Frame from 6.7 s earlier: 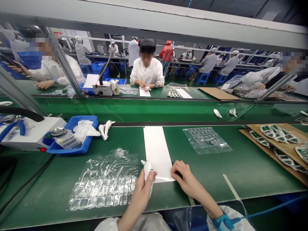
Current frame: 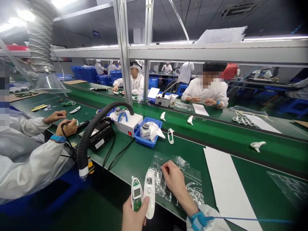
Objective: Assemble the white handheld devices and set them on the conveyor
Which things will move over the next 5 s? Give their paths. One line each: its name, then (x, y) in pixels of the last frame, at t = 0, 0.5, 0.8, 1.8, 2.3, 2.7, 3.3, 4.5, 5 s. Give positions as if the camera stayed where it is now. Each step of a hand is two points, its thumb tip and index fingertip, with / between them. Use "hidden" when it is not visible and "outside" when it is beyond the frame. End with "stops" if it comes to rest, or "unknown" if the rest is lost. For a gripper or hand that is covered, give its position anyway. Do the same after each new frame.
white device body with green circuit board: (137, 194) (142, 196) (144, 196) (69, 210) (72, 208) (82, 201) hidden (180, 227) outside
white front cover with buttons: (150, 192) (154, 191) (157, 189) (58, 203) (47, 207) (55, 206) (97, 217) (203, 224) outside
left hand: (151, 193)/(147, 202) (154, 196)/(151, 200) (156, 196)/(153, 199) (63, 201)/(80, 200) (65, 199)/(80, 201) (76, 191)/(88, 197) unknown
right hand: (164, 166)/(164, 171) (159, 176)/(162, 184) (159, 177)/(164, 185) (86, 180)/(82, 200) (88, 182)/(84, 200) (94, 181)/(92, 198) (131, 200)/(119, 214) (191, 224)/(177, 211) outside

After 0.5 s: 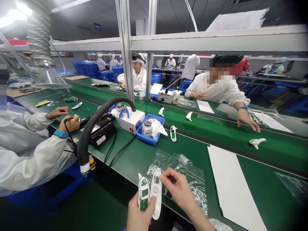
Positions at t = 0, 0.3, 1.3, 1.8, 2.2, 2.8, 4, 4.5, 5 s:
white device body with green circuit board: (143, 194) (145, 193) (68, 205) (70, 203) (80, 198) hidden (188, 228) outside (257, 213)
white front cover with buttons: (156, 192) (158, 191) (69, 196) (71, 197) (81, 195) (118, 213) outside outside (269, 220)
left hand: (156, 194)/(152, 197) (157, 194)/(154, 197) (65, 196)/(82, 195) (67, 193)/(82, 196) (77, 187)/(90, 192) unknown
right hand: (160, 175)/(164, 183) (161, 175)/(166, 183) (87, 176)/(84, 195) (89, 178)/(86, 195) (95, 177)/(93, 193) (132, 198)/(119, 211) (193, 225)/(179, 211) outside (275, 222)/(263, 217)

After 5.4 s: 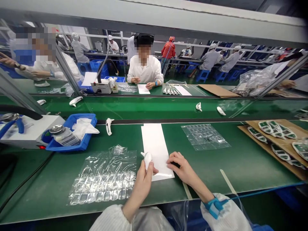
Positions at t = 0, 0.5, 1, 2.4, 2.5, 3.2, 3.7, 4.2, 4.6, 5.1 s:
white device body with green circuit board: (148, 162) (142, 164) (120, 193) (113, 142) (126, 121) (118, 106) stops
white front cover with buttons: (151, 162) (146, 167) (121, 194) (113, 141) (126, 120) (118, 106) stops
white device body with green circuit board: (109, 126) (109, 126) (109, 126) (109, 126) (109, 126) (110, 127) (103, 182) (107, 188) (102, 191) (99, 193)
left hand: (152, 162)/(154, 167) (150, 160)/(154, 167) (129, 170)/(145, 185) (105, 177)/(113, 166) (99, 178)/(108, 168) (91, 186)/(98, 183) (99, 180)/(104, 173) (105, 189)/(110, 180) (100, 186)/(106, 184) (96, 186)/(103, 183)
right hand: (167, 163)/(167, 166) (171, 160)/(173, 164) (141, 174)/(142, 181) (140, 131)/(140, 132) (143, 117)/(144, 118) (106, 130)/(110, 132) (102, 194)/(113, 197) (107, 191)/(105, 200) (116, 147)/(117, 150) (131, 147)/(133, 149)

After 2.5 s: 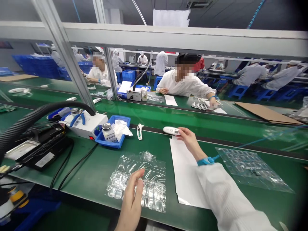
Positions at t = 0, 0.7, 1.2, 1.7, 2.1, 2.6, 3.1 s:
white device body with green circuit board: (171, 132) (165, 116) stops
white front cover with buttons: (171, 130) (165, 116) stops
white device body with green circuit board: (140, 132) (141, 131) (139, 184) (143, 191) (138, 192) (136, 193) (141, 189)
left hand: (142, 179)/(146, 171) (133, 184)/(136, 183) (139, 181)/(138, 175) (144, 191)/(144, 184) (140, 187)/(142, 187) (137, 186)/(139, 185) (144, 184)/(147, 184)
right hand: (177, 129)/(176, 129) (139, 134)/(141, 137) (141, 195)/(151, 202) (148, 194)/(147, 203) (149, 152)/(150, 156) (164, 157)/(165, 159) (193, 198)/(197, 176)

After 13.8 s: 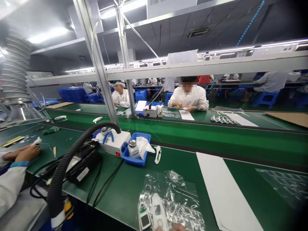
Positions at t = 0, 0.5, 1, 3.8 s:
white device body with green circuit board: hidden hidden (126, 220) outside
white front cover with buttons: hidden hidden (140, 220) outside

